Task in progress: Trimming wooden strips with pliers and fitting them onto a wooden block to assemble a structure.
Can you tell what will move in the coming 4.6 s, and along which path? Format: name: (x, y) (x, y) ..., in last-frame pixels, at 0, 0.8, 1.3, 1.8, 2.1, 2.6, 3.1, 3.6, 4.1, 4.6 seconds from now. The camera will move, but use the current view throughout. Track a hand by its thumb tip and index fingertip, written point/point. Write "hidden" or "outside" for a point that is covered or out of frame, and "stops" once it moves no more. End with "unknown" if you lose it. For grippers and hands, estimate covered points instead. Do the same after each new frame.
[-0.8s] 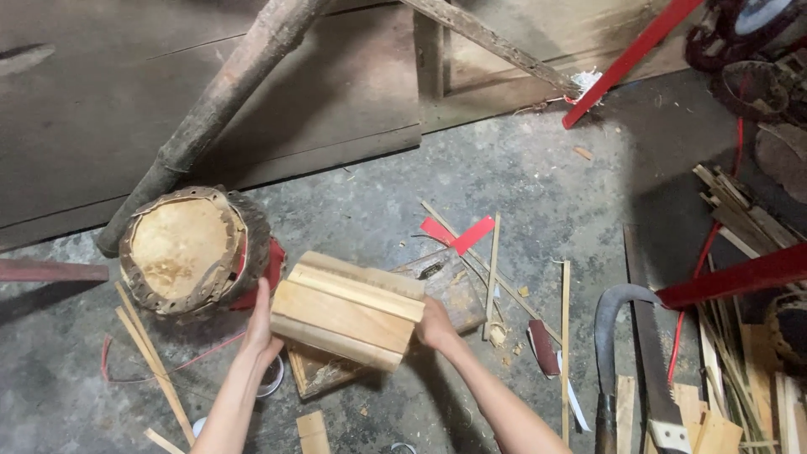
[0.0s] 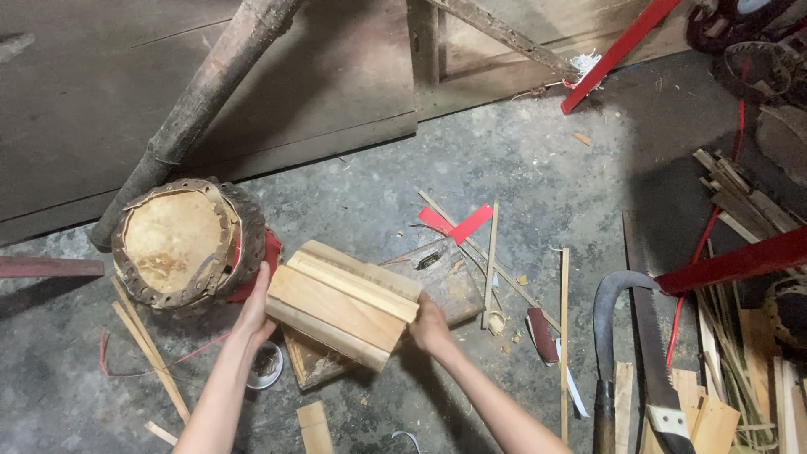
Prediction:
left hand: (263, 260)/(293, 271) (268, 268)/(284, 270) (275, 284)/(285, 275) (285, 296)/(294, 291) (284, 303)/(290, 294) (287, 309)/(292, 293) (290, 304)/(299, 289) (296, 311)/(295, 288) (287, 308)/(290, 298) (282, 309)/(288, 302)
right hand: (405, 324)/(406, 301) (398, 332)/(400, 308) (404, 337)/(405, 305) (390, 358)/(401, 325) (384, 351)/(394, 327) (381, 339)/(395, 320) (380, 336)/(397, 315) (392, 329)/(404, 312) (404, 329)/(404, 311) (400, 328)/(406, 303)

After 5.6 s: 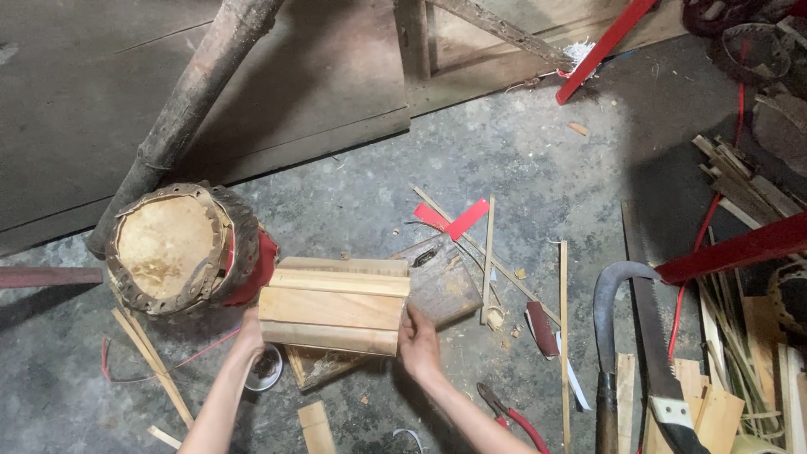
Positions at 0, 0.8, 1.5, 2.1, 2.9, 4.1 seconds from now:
right hand: (399, 332)/(409, 303) (402, 326)/(405, 303) (402, 331)/(407, 306) (402, 319)/(406, 310) (406, 317)/(412, 307) (399, 315)/(394, 309)

